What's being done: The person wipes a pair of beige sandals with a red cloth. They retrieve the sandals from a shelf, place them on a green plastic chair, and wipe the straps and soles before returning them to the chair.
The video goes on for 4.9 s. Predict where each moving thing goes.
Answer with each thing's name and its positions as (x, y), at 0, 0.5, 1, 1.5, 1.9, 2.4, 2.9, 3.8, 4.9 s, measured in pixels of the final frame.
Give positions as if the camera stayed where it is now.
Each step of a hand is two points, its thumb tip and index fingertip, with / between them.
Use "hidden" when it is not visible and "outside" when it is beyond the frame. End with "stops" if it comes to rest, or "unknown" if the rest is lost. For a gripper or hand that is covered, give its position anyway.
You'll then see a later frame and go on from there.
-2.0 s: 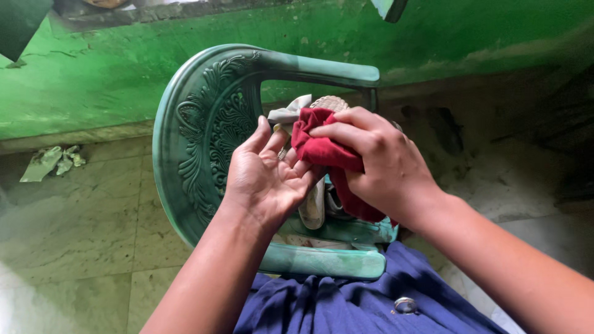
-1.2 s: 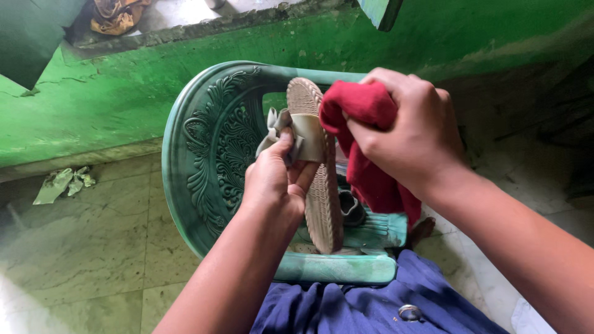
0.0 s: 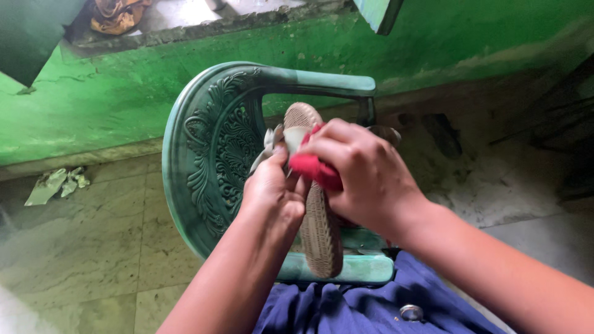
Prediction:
beige sandal with grey bow: (314, 192) (316, 185) (323, 187) (322, 187) (333, 183) (329, 178) (328, 176) (330, 176) (319, 155)
red cloth: (320, 172) (325, 167) (330, 168) (335, 165) (343, 166) (351, 167) (347, 133) (348, 132) (334, 127)
left hand: (276, 143)/(286, 143) (280, 140)/(287, 136) (288, 139)/(296, 140) (292, 136)/(299, 138) (303, 131)/(311, 131) (295, 128)/(306, 129) (308, 123)/(317, 123) (311, 126)/(322, 127) (282, 100)/(304, 106)
right hand: (322, 176)/(306, 154) (316, 159)/(301, 135) (327, 160)/(316, 143) (334, 164)/(324, 141) (343, 168)/(331, 142) (350, 168)/(336, 144) (343, 126)/(336, 103) (343, 126)/(334, 104) (330, 123)/(318, 100)

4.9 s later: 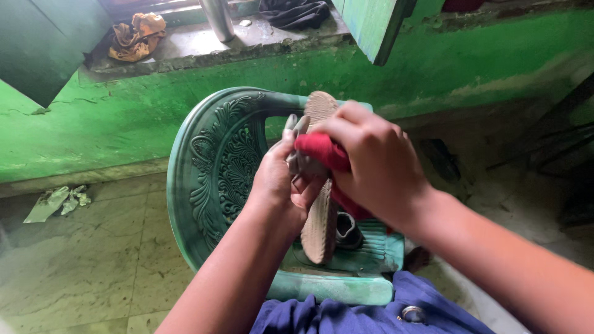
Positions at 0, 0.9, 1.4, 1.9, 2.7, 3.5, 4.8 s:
beige sandal with grey bow: (318, 183) (320, 197) (321, 188) (316, 164) (280, 187) (280, 195) (303, 185)
red cloth: (331, 160) (352, 176) (358, 179) (342, 210) (329, 199) (338, 209) (376, 190)
left hand: (284, 132)/(305, 137) (296, 144)/(310, 150) (289, 155)/(314, 152) (287, 159)/(302, 154) (314, 187)/(326, 173) (311, 203)/(320, 175) (321, 183)/(322, 172)
right hand: (327, 155)/(316, 135) (353, 160)/(338, 136) (352, 163)/(339, 142) (338, 215)/(322, 189) (320, 189)/(299, 167) (332, 202)/(299, 183) (350, 168)/(314, 160)

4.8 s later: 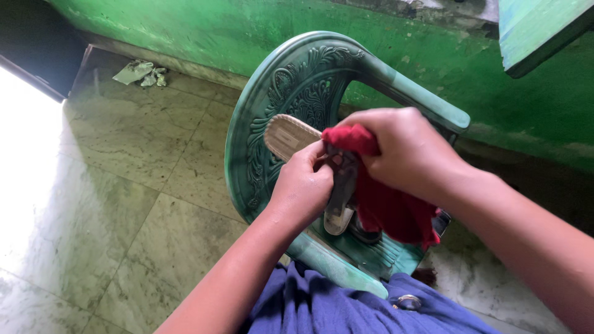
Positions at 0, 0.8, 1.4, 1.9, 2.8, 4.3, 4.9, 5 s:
beige sandal with grey bow: (316, 151) (328, 170) (311, 154) (314, 133) (320, 163) (323, 140) (320, 135) (322, 132)
red cloth: (379, 190) (380, 171) (358, 197) (324, 160) (367, 176) (374, 212) (362, 203) (372, 196)
left hand: (332, 157)/(341, 148) (330, 157)/(338, 159) (276, 136)/(305, 130) (283, 129)/(312, 124) (319, 153)/(330, 151) (322, 147)/(336, 138) (314, 136)/(329, 130) (317, 131)/(329, 125)
right hand: (365, 156)/(333, 131) (376, 146)/(347, 116) (357, 194)/(332, 173) (332, 174)/(309, 139) (362, 143)/(372, 127) (359, 181)/(338, 171) (352, 157)/(330, 151) (361, 151)/(342, 142)

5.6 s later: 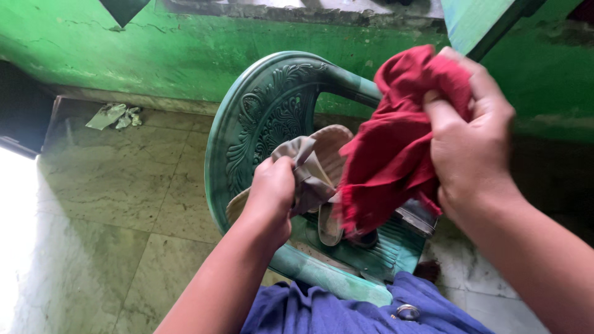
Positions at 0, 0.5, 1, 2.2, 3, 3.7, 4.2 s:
beige sandal with grey bow: (299, 176) (294, 185) (304, 178) (380, 189) (408, 189) (434, 212) (392, 193)
red cloth: (397, 139) (351, 189) (403, 219) (422, 270) (506, 179) (478, 218) (476, 245)
left hand: (292, 160)/(307, 153) (293, 164)/(306, 160) (283, 167)/(301, 156) (346, 166)/(365, 181) (375, 165)/(412, 172) (422, 179)/(438, 183) (383, 165)/(406, 165)
right hand: (432, 87)/(436, 49) (357, 188)/(332, 157) (378, 190)/(376, 165) (408, 196)/(376, 209) (510, 152)/(497, 145) (450, 188)/(428, 184) (465, 238)/(438, 223)

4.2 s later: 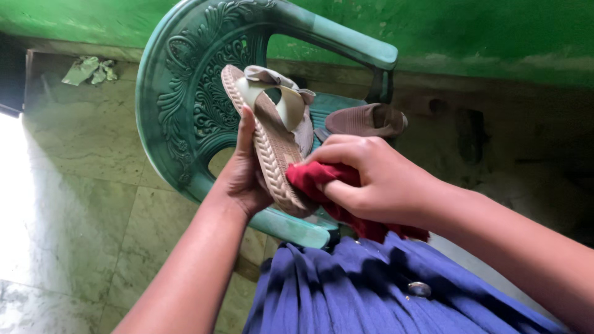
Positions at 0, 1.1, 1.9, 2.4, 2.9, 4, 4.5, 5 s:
beige sandal with grey bow: (272, 141) (219, 104) (184, 83) (202, 95) (207, 100) (212, 101) (203, 115) (184, 122)
red cloth: (343, 193) (276, 162) (260, 138) (194, 56) (193, 66) (180, 66) (188, 96) (220, 116)
left hand: (239, 111)/(302, 107) (190, 76)/(246, 92) (140, 54)/(206, 69) (173, 66)/(215, 73) (183, 80)/(215, 80) (152, 67)/(209, 76) (153, 77)/(205, 87) (128, 92)/(185, 107)
right hand: (330, 187)/(309, 172) (254, 128)/(248, 113) (231, 116)/(222, 97) (156, 20)/outside (177, 63)/(150, 35) (178, 80)/(155, 59) (185, 111)/(167, 95) (217, 128)/(184, 112)

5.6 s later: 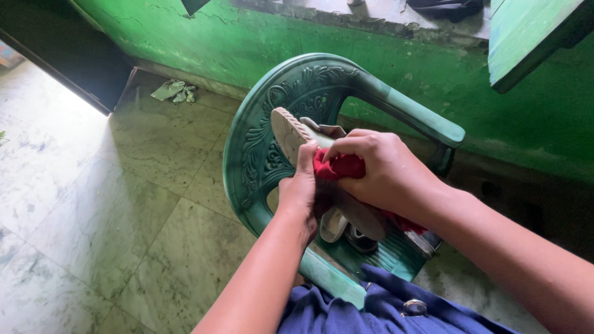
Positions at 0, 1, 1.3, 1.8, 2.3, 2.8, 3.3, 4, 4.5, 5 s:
beige sandal with grey bow: (316, 162) (338, 162) (341, 158) (335, 141) (346, 148) (333, 155) (342, 147) (340, 139) (341, 135) (349, 130)
red cloth: (343, 169) (359, 200) (403, 195) (376, 224) (387, 219) (385, 209) (377, 181) (380, 177) (389, 180) (392, 190)
left hand: (311, 141)/(325, 166) (336, 168)/(342, 169) (333, 160)/(344, 157) (322, 142)/(338, 139) (307, 153)/(317, 159) (324, 151)/(347, 179) (329, 145)/(354, 172) (319, 139)/(354, 163) (321, 140)/(359, 158) (328, 130)/(364, 152)
right hand: (343, 183)/(330, 160) (352, 208)/(338, 183) (393, 156)/(394, 145) (359, 174)/(350, 173) (371, 172)/(366, 173) (362, 171)/(362, 161) (350, 145)/(344, 133) (356, 152)/(352, 134) (368, 158)/(360, 135) (372, 178)/(364, 149)

